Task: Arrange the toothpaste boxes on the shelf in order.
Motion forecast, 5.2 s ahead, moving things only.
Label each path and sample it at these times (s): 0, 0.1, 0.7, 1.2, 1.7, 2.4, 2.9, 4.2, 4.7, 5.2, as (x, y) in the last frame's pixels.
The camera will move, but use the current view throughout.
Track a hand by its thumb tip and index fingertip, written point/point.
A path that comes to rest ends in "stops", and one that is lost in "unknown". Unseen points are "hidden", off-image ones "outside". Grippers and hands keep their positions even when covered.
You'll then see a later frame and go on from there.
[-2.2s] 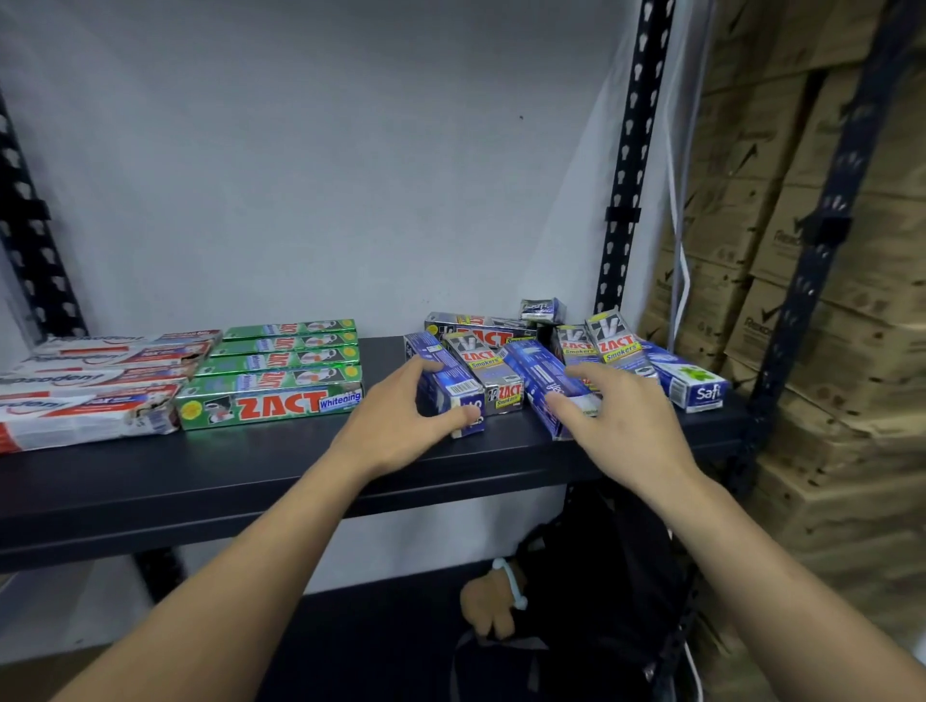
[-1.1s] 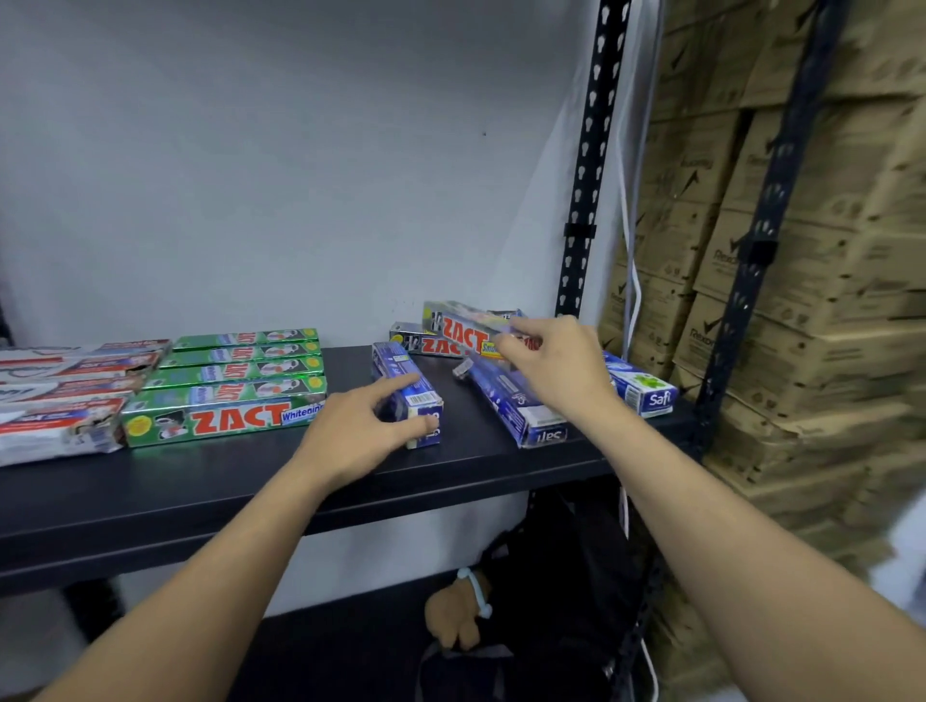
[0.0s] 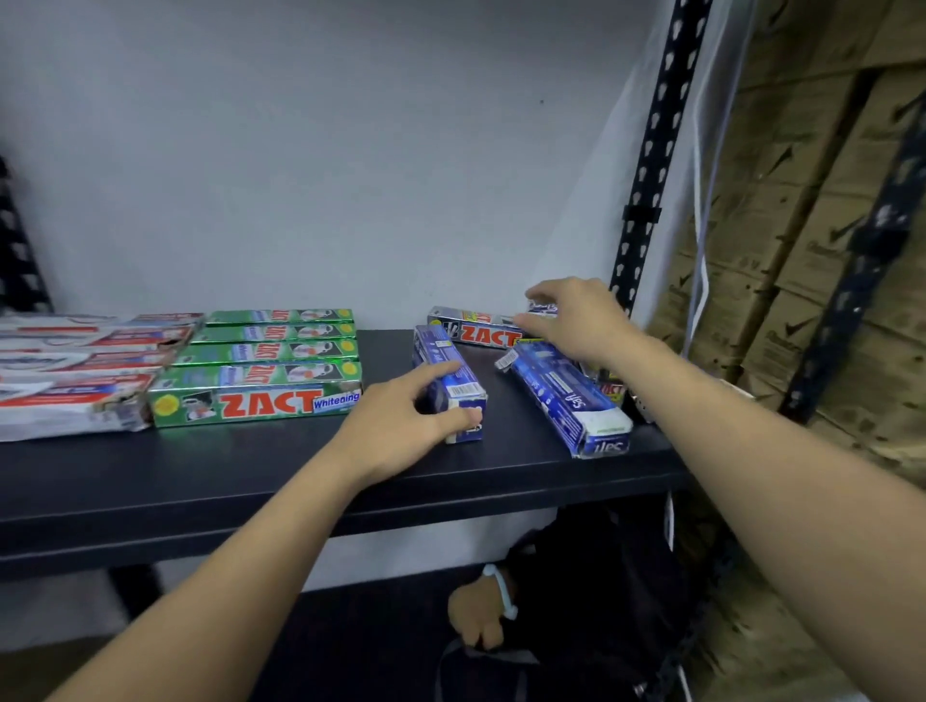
blue Safi toothpaste box: (450, 378) (448, 377) (438, 368) (440, 369) (441, 371) (445, 371) (444, 373) (429, 384) (433, 407) (446, 382)
silver Zact Smokers toothpaste box: (482, 329) (482, 329) (475, 328) (487, 268) (624, 328) (615, 318) stops
left hand: (478, 414)/(462, 358) (478, 413)/(460, 356) (470, 405)/(450, 347) (468, 405)/(451, 350) (467, 406)/(450, 350) (469, 407)/(451, 351) (471, 412)/(450, 356) (408, 390)/(396, 398) (442, 439)/(417, 411) (333, 377)/(322, 345)
right hand: (513, 316)/(528, 296) (490, 316)/(500, 294) (469, 328)/(458, 301) (476, 255)/(474, 218) (596, 308)/(608, 280) (594, 317)/(604, 279) (546, 321)/(528, 290) (487, 416)/(480, 355) (461, 398)/(460, 374) (437, 379)/(458, 357)

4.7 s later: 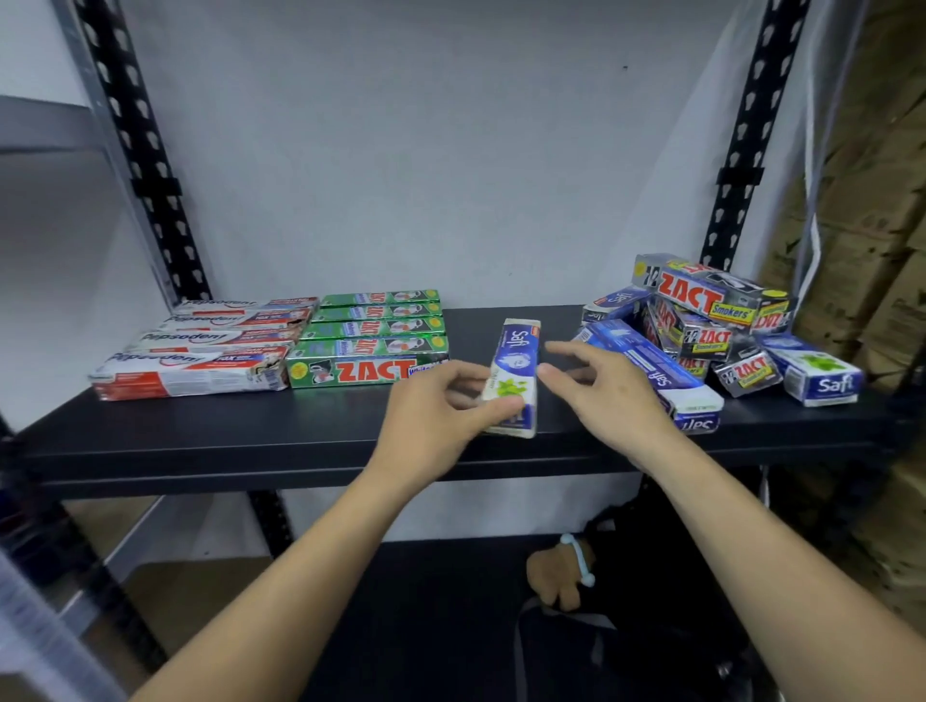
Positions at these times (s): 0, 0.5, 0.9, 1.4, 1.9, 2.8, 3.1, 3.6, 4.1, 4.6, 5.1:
blue Safi toothpaste box: (514, 375) (525, 354) (503, 322) (512, 311) (508, 305) (501, 303) stops
blue Safi toothpaste box with a loose flap: (654, 373) (654, 373) (654, 373) (654, 373) (654, 373) (654, 373) (654, 373) (654, 373) (654, 373) (630, 363) (582, 366)
left hand: (521, 403)/(499, 378) (427, 348)/(416, 322) (410, 338)/(393, 332) (408, 339)/(392, 337) (411, 338)/(393, 334) (414, 337)/(396, 335) (413, 337)/(397, 335) (412, 339)/(396, 335) (409, 340)/(390, 337) stops
right hand: (539, 368)/(539, 347) (517, 351)/(537, 332) (484, 320)/(509, 329) (540, 328)/(525, 307) (512, 316)/(517, 296) (514, 314)/(492, 295) (511, 310)/(492, 292) (509, 313)/(493, 295) (520, 343)/(511, 319) (623, 398)/(642, 357) (630, 361)/(607, 353)

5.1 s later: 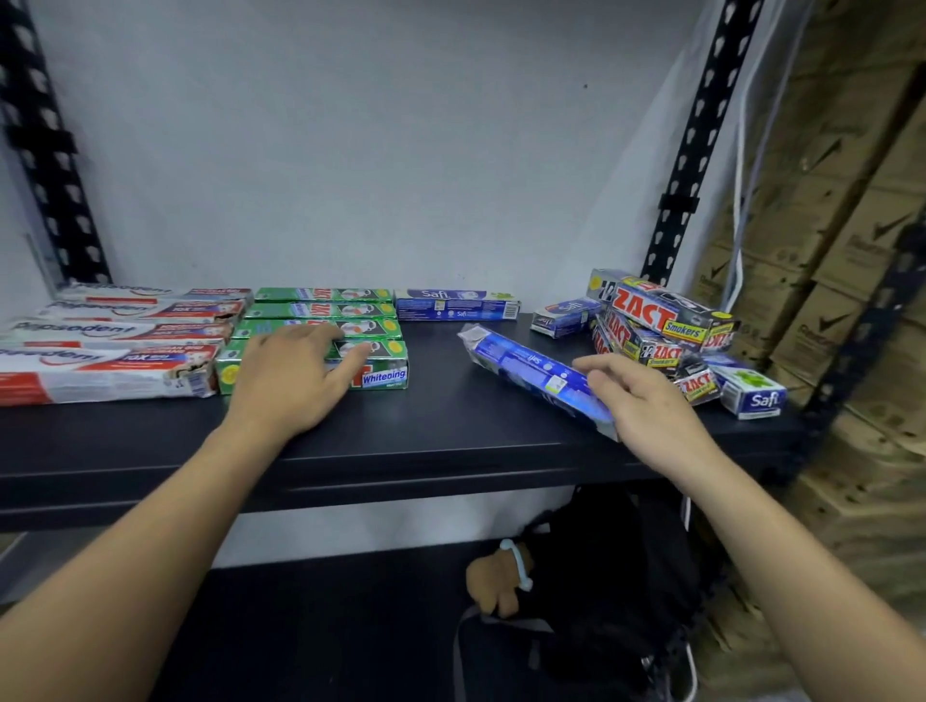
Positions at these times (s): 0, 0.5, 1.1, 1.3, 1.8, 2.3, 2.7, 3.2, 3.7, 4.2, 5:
blue Safi toothpaste box with a loose flap: (543, 376) (553, 374) (508, 397) (475, 399) (462, 394) (495, 351) (474, 331) (466, 317) stops
right hand: (595, 375)/(573, 366) (590, 369)/(585, 358) (533, 397)/(525, 403) (505, 438)/(484, 404) (476, 427)/(437, 387) (481, 365)/(483, 328) (448, 338)/(462, 310) (438, 323)/(452, 299) (447, 323)/(463, 301) (549, 349)/(560, 327) (552, 323)/(549, 325)

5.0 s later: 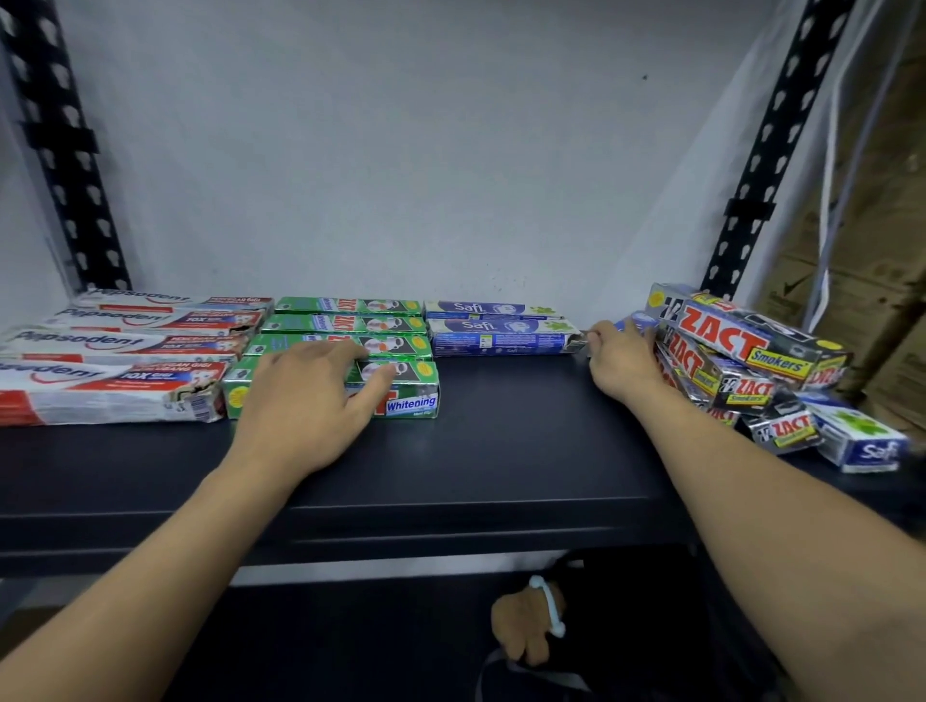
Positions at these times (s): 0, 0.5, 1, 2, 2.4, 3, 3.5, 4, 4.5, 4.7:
blue Safi toothpaste box: (632, 326) (637, 337) (613, 414) (543, 393) (517, 374) (510, 360) (510, 361) (523, 358) stops
silver Zact Smokers toothpaste box: (744, 334) (744, 334) (744, 334) (744, 334) (744, 334) (744, 334) (744, 334) (744, 334) (732, 330) (694, 325)
left hand: (389, 366)/(361, 356) (388, 368)/(361, 359) (389, 370)/(360, 359) (388, 368)/(363, 362) (388, 368)/(364, 360) (389, 367)/(366, 359) (392, 366)/(361, 361) (585, 420)/(564, 384) (612, 435)/(584, 405) (613, 435)/(584, 407)
right hand: (600, 343)/(596, 345) (616, 372)/(610, 359) (558, 453)/(562, 429) (536, 408)/(566, 349) (506, 386)/(535, 342) (497, 369)/(528, 335) (518, 377)/(540, 329) (642, 408)/(640, 353) (759, 362)/(782, 313) (691, 353)/(726, 304)

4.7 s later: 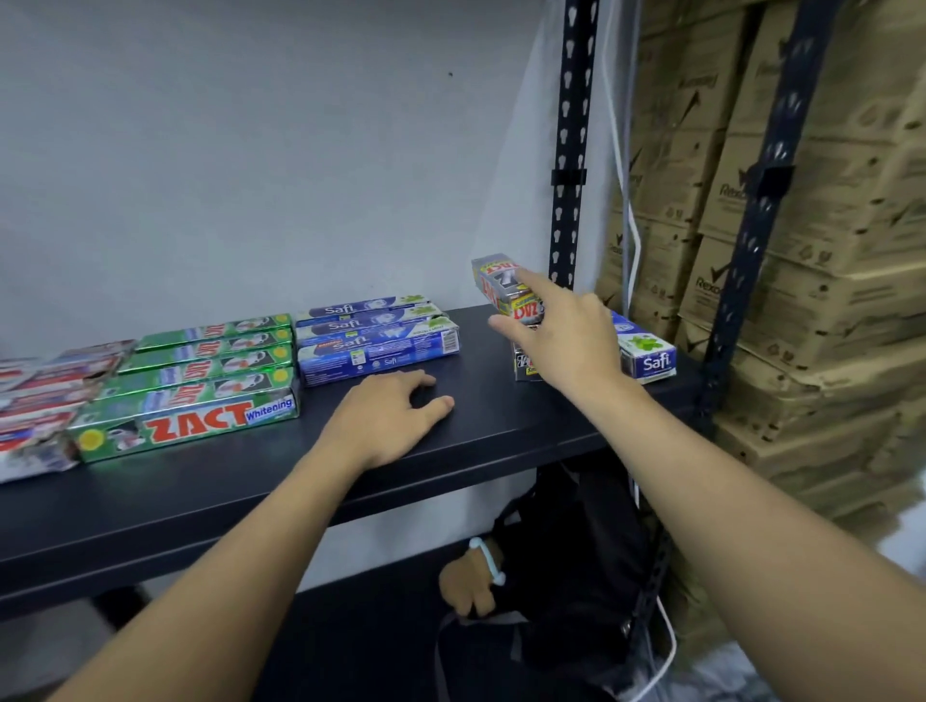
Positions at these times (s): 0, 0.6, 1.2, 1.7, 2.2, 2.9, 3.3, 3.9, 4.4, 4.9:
blue Safi toothpaste box: (639, 349) (639, 349) (628, 331) (641, 280) (440, 390) (385, 391) (383, 388) (380, 377) stops
silver Zact Smokers toothpaste box: (508, 290) (482, 319) stops
left hand: (451, 396)/(435, 378) (449, 397)/(434, 380) (448, 397)/(433, 380) (447, 403)/(430, 380) (379, 403)/(347, 350) (306, 411)/(266, 362) (285, 397)/(258, 370) (298, 402)/(267, 381) (328, 397)/(303, 371) (324, 393)/(306, 378)
right hand: (492, 314)/(518, 268) (515, 305)/(516, 279) (641, 348)/(659, 317) (670, 293)/(688, 265) (503, 392)/(485, 357) (471, 385)/(442, 356) (440, 390)/(443, 351) (431, 372)/(436, 338) (414, 375)/(432, 336) (413, 372)/(436, 341)

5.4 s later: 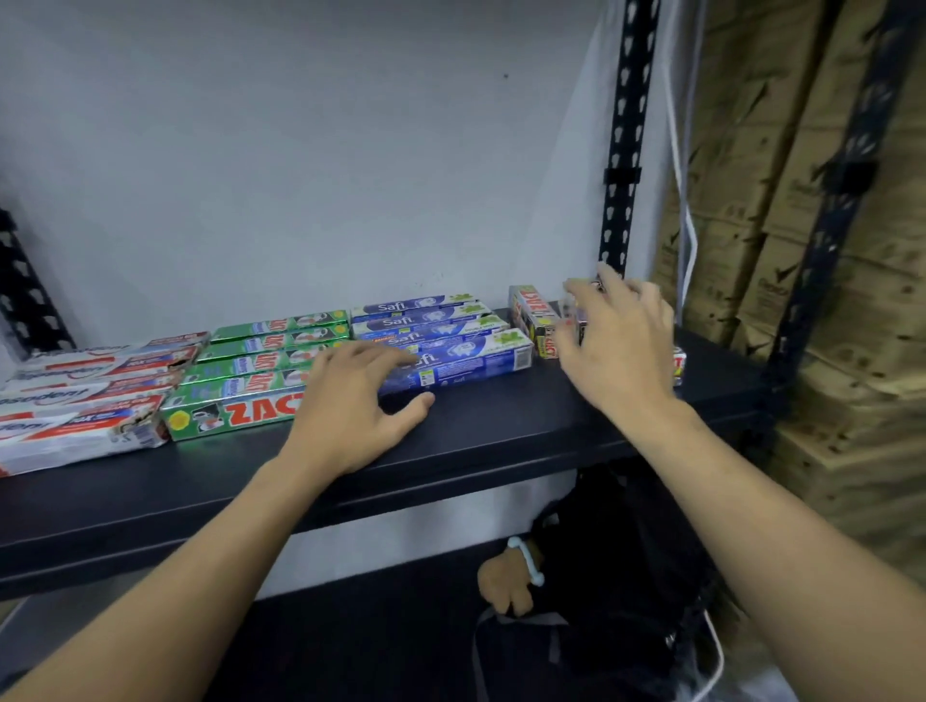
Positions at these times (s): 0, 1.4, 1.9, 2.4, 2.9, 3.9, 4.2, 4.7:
silver Zact Smokers toothpaste box: (574, 307) (637, 320) (737, 326) (732, 339) (700, 318) (700, 318) (700, 318) hidden
silver Zact Smokers toothpaste box: (534, 318) (534, 318) (534, 318) (534, 318) (534, 318) (548, 305) (547, 311) (542, 301)
silver Zact Smokers toothpaste box: (590, 357) (590, 357) (588, 317) (589, 337) (570, 383) stops
left hand: (428, 395)/(414, 366) (472, 379)/(464, 349) (637, 376)/(624, 326) (614, 376)/(611, 354) (501, 385)/(520, 360) (452, 358)/(449, 356) stops
right hand: (563, 321)/(573, 288) (644, 330)/(655, 300) (738, 374)/(756, 330) (725, 367)/(736, 349) (652, 350)/(657, 342) (580, 297)/(574, 305) (544, 311)/(562, 314) (577, 307)/(558, 284)

